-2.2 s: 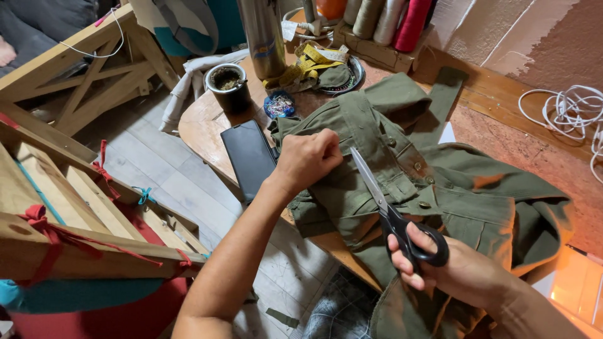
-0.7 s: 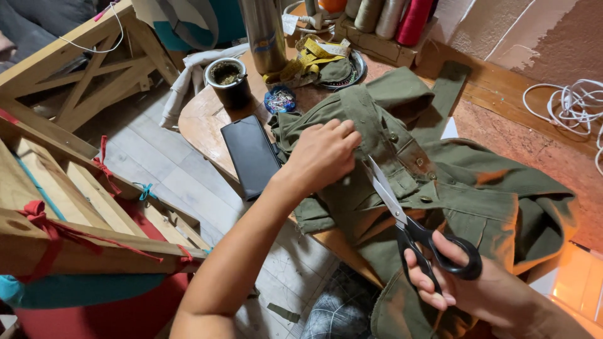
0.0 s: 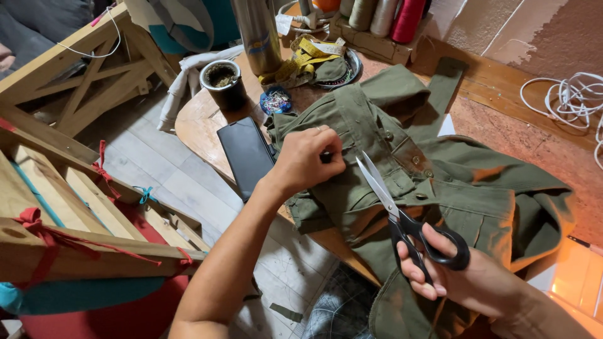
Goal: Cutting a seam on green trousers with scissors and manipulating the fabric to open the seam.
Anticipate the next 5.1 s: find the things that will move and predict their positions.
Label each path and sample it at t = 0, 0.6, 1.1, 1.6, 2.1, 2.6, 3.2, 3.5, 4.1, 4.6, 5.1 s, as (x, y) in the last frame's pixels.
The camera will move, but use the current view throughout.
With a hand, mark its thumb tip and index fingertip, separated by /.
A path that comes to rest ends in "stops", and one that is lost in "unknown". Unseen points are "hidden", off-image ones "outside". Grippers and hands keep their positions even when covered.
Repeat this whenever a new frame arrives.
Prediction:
black-handled scissors: (398, 217) (399, 217) (389, 217) (377, 207) (416, 238) (414, 242) (413, 241) (413, 240) (391, 231) (386, 229) (384, 234)
left hand: (333, 154)/(335, 153) (351, 151)/(347, 150) (332, 156)/(332, 152) (333, 154)/(333, 151) (342, 166)/(343, 166) (358, 156)/(351, 158) (354, 160)/(352, 160) (351, 166)/(350, 163) (344, 166)/(342, 165) stops
right hand: (427, 226)/(398, 257) (429, 227)/(401, 258) (417, 225)/(391, 255) (402, 219)/(382, 245) (450, 251)/(420, 277) (445, 258)/(417, 284) (444, 257)/(416, 283) (445, 255)/(416, 281) (420, 243)/(390, 271) (402, 250)/(384, 267) (409, 247)/(384, 271)

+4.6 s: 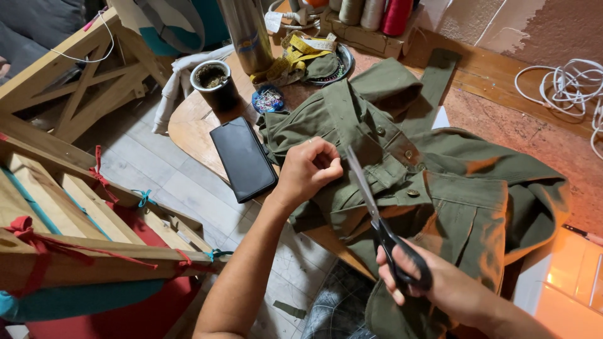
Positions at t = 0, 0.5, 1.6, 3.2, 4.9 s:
black-handled scissors: (379, 226) (377, 231) (400, 260) (396, 262) (396, 262)
left hand: (338, 165)/(335, 162) (334, 164)/(332, 163) (255, 251)/(239, 257) (327, 73)/(328, 75) (338, 91)/(339, 87)
right hand: (395, 246)/(378, 264) (402, 244)/(378, 268) (431, 276)/(406, 297) (424, 278)/(400, 299) (424, 277)/(398, 299)

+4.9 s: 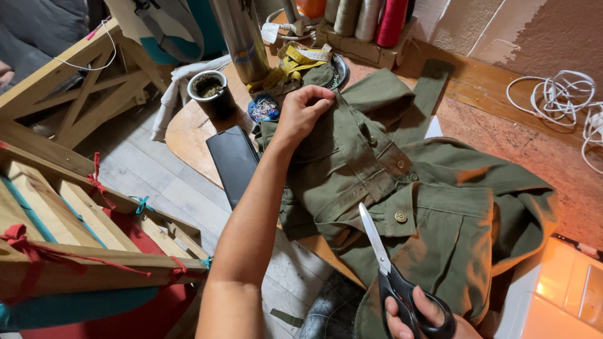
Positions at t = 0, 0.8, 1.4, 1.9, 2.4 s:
left hand: (331, 101)/(332, 98) (263, 187)/(267, 183) (268, 172)/(267, 165) (337, 127)/(330, 128) (272, 163)/(273, 160)

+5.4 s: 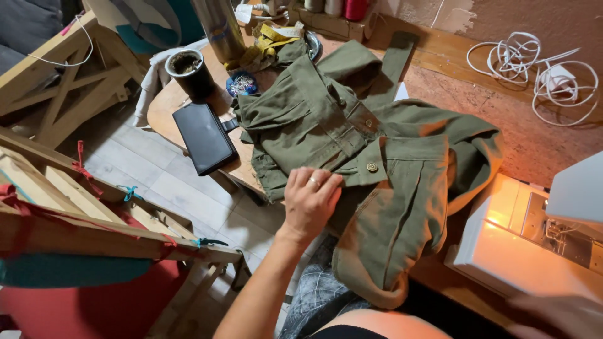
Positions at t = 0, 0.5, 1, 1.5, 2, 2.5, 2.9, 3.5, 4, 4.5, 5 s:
left hand: (340, 178)/(340, 178) (341, 191)/(337, 195) (341, 214)/(342, 216) (336, 201)/(334, 195) (344, 196)/(346, 190) (351, 210)/(353, 206) (356, 206)/(358, 196) (352, 210)/(354, 211) (366, 210)/(365, 211) (356, 206)/(356, 205) (343, 205)/(346, 205)
right hand: (516, 331)/(511, 297) (353, 165)/(371, 146) (362, 199)/(363, 194) (364, 207)/(394, 199) (370, 210)/(373, 202) (367, 207)/(381, 201) (368, 203)/(396, 194) (369, 205)/(407, 199) (371, 215)/(401, 207) (366, 209)/(359, 196) (360, 211)/(359, 203)

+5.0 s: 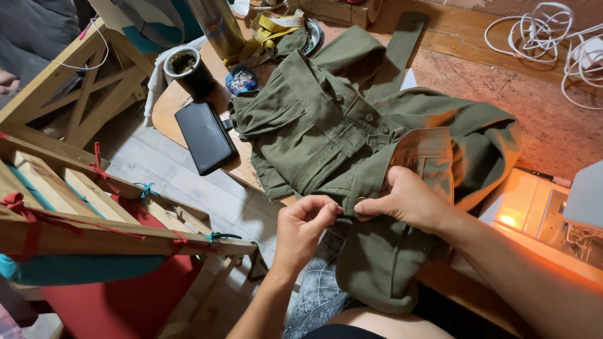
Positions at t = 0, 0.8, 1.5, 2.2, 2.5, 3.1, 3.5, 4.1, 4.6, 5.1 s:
left hand: (335, 207)/(338, 207) (341, 210)/(341, 211) (342, 217)/(342, 217) (329, 213)/(330, 215) (326, 208)/(327, 209) (333, 204)/(333, 207) (344, 202)/(342, 202) (345, 205)/(345, 206) (340, 200)/(338, 203) (346, 204)/(341, 201)
right hand: (351, 213)/(352, 204) (354, 212)/(349, 200) (353, 212)/(349, 201) (351, 214)/(347, 206) (348, 216)/(345, 200) (350, 218)/(347, 202) (349, 217)/(347, 200) (364, 216)/(362, 202) (350, 216)/(350, 198) (354, 216)/(352, 202)

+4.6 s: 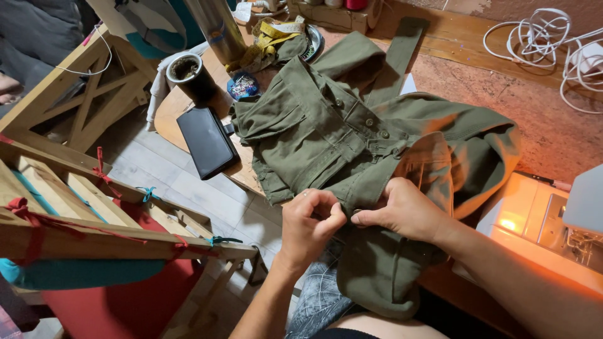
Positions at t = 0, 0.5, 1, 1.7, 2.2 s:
left hand: (338, 205)/(336, 208) (344, 209)/(339, 206) (343, 215)/(340, 215) (344, 217)/(341, 216) (334, 214)/(333, 213)

